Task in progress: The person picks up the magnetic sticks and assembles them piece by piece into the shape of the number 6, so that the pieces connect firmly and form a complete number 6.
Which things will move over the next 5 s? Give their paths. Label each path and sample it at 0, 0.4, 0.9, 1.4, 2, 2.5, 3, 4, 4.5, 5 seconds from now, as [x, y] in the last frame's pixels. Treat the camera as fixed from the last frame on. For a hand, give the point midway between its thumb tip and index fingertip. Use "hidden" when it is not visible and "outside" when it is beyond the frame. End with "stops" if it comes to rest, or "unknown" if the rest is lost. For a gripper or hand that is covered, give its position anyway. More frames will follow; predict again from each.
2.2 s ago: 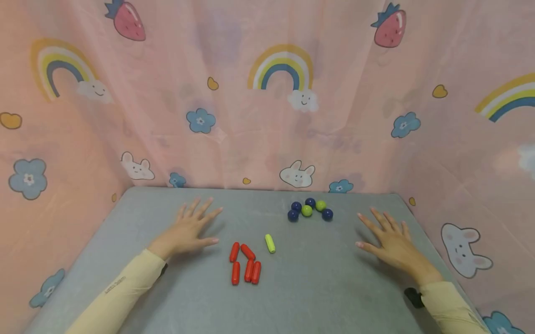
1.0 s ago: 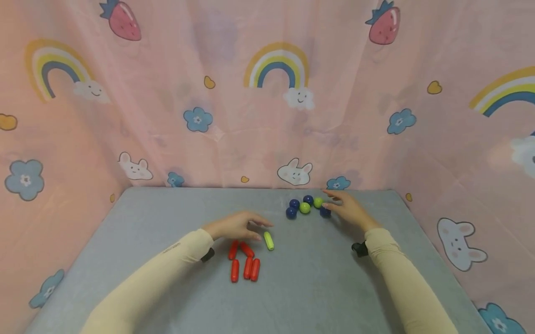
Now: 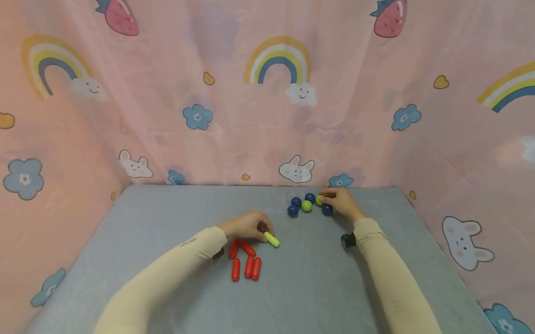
lime green magnetic stick: [272, 239] [276, 232] [283, 227] [288, 228] [294, 230] [299, 237] [303, 238] stops
lime green magnetic ball: [320, 199] [320, 199] [324, 199] [326, 208] [320, 228] [317, 237] stops
left hand: [278, 237] [281, 231] [287, 229] [292, 228] [299, 230] [304, 237] [307, 239] [309, 213] [313, 202] [314, 205]
right hand: [327, 195] [326, 194] [330, 194] [331, 203] [326, 225] [324, 232] [323, 234] stops

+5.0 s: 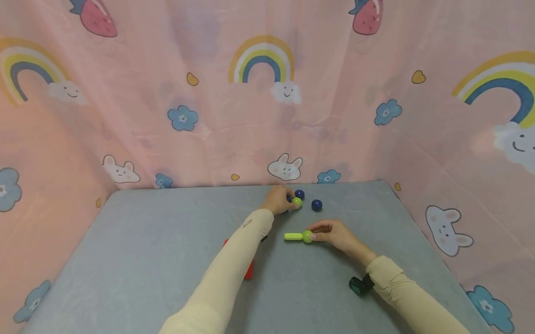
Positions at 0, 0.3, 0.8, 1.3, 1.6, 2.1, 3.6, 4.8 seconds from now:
lime green magnetic ball: [297, 202] [296, 201] [295, 198] [279, 221] [273, 230] [275, 237] stops
left hand: [303, 202] [303, 200] [303, 199] [290, 222] [284, 232] [287, 239] stops

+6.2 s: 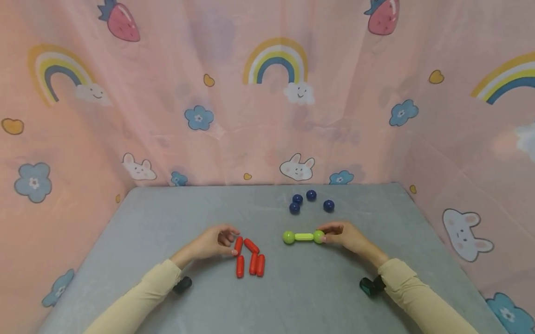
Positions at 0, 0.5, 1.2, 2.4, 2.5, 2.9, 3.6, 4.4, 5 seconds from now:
red magnetic stick: [238, 246] [238, 246] [238, 246] [237, 245] [239, 243] [259, 242] [283, 248] [288, 251] [289, 251]
left hand: [246, 244] [247, 244] [248, 243] [248, 240] [249, 239] [268, 238] [291, 245] stops

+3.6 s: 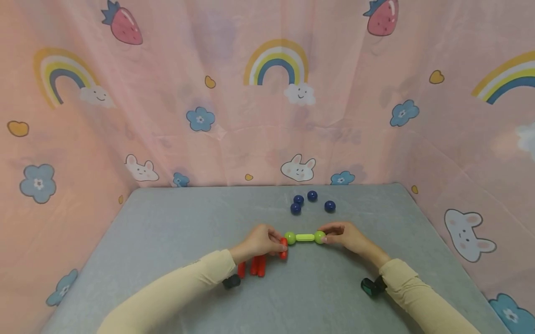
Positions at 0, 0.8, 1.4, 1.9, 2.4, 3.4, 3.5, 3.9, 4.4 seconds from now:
right hand: [326, 234] [326, 233] [327, 234] [327, 234] [327, 234] [327, 232] [328, 229] [338, 206] [336, 200]

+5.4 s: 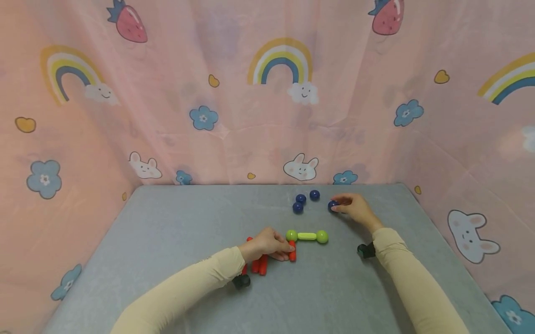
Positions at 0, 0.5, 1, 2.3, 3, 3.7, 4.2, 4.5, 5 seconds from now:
dark blue magnetic ball: [333, 206] [337, 209] [335, 220] [297, 267] stops
right hand: [339, 203] [343, 206] [342, 216] [304, 264] [301, 263] [301, 262] [303, 258] [318, 238] [329, 230]

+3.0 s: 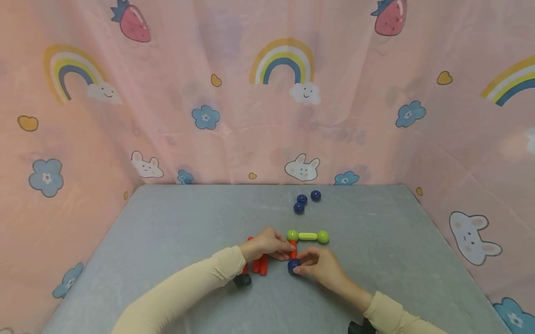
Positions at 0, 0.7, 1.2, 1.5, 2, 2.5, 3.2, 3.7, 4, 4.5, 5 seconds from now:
left hand: [301, 250] [301, 250] [301, 250] [302, 249] [302, 249] [300, 248] [258, 245] [253, 258] stops
right hand: [302, 263] [302, 263] [304, 258] [319, 238] [330, 230] stops

